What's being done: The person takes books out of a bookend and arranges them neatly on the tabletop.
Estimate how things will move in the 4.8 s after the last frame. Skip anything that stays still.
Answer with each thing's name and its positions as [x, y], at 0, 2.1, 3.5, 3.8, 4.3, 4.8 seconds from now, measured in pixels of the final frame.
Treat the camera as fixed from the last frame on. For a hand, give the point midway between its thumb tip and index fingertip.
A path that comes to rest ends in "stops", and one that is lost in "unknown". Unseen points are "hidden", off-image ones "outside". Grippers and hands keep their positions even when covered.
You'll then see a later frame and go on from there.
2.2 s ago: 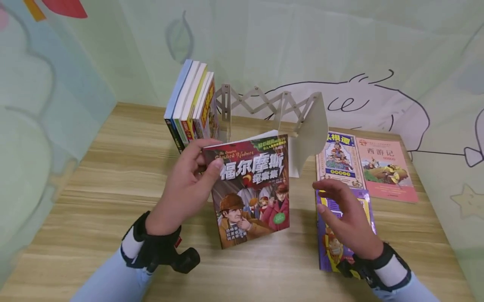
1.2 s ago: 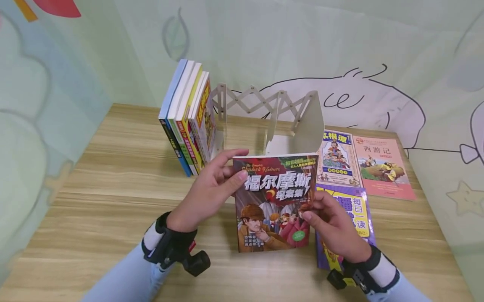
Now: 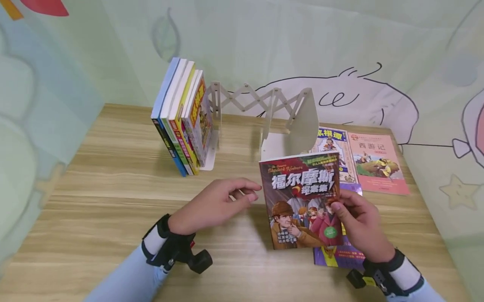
dark red Sherlock Holmes book: [302, 200] [403, 238] [396, 241] stops
left hand: [250, 194] [249, 200] [236, 184] [223, 170] [191, 133] [193, 136]
right hand: [323, 196] [421, 234] [364, 191] [336, 185] [315, 185] [315, 185]

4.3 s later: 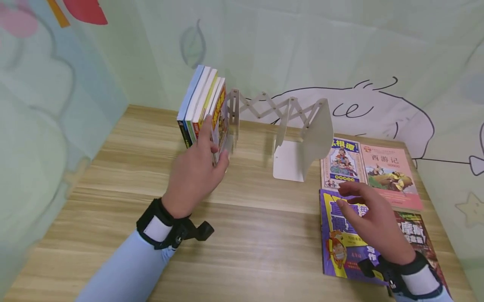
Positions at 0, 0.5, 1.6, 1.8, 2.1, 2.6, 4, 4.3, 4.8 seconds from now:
white book with orange title banner: [219, 117] [226, 119] [228, 131] [224, 143] [228, 150] [271, 199] [293, 212] [296, 213] [293, 220]
left hand: [211, 136] [213, 139] [211, 147] [208, 143] [206, 143] [240, 170] [247, 169] stops
right hand: [327, 192] [328, 193] [327, 194] [328, 194] [328, 193] [318, 198] [305, 208] [307, 208] [303, 212]

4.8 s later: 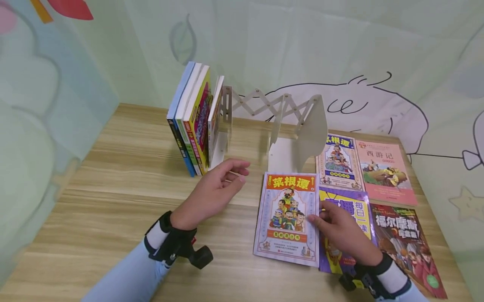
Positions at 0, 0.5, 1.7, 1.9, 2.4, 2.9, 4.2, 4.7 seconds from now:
white book with magenta title banner: [216, 120] [216, 120] [216, 120] [216, 120] [216, 120] [226, 120] [215, 136] [253, 176]
left hand: [239, 171] [238, 172] [208, 132] [212, 130] [213, 136] [211, 142] [199, 146] [225, 169]
right hand: [298, 210] [300, 205] [297, 211] [296, 212] [297, 209] [296, 209] [300, 206] [299, 199]

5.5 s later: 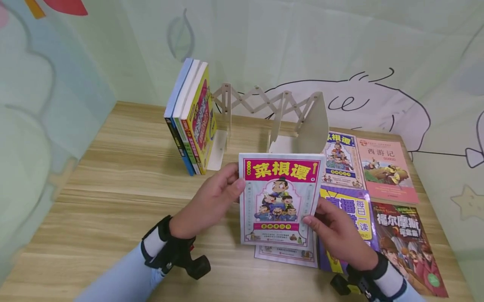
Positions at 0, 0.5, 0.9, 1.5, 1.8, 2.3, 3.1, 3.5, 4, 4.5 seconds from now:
white book with magenta title banner: [279, 200] [274, 194] [248, 193] [227, 197] [224, 201] [226, 205] [227, 213] stops
left hand: [242, 175] [242, 180] [222, 180] [204, 181] [203, 183] [207, 188] [198, 205] [195, 157] [186, 133] [176, 140]

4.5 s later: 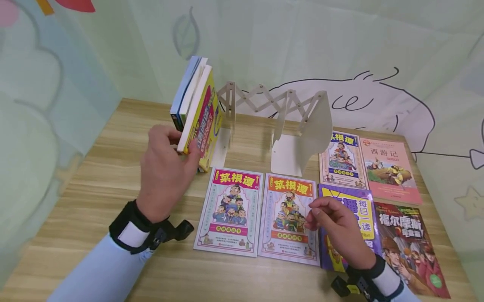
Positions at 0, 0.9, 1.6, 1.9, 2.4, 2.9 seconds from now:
yellow English reading book: [200, 119] [214, 127] [205, 131] [202, 136] [214, 152] [260, 201]
green and white book: [191, 99] [210, 98] hidden hidden hidden [236, 122]
left hand: [181, 137] [195, 145] [182, 147] [176, 155] [176, 174] [222, 198]
right hand: [302, 206] [302, 206] [304, 203] [304, 202] [304, 201] [292, 211]

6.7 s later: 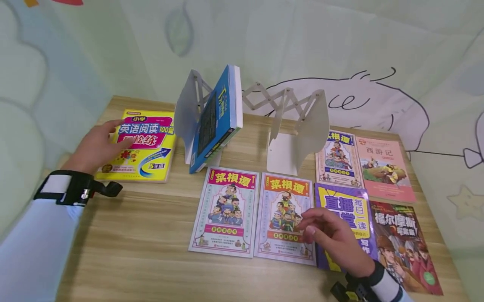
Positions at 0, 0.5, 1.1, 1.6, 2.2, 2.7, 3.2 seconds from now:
left hand: [123, 129] [148, 151] [150, 118] [215, 136] [214, 138] [205, 137] [197, 138]

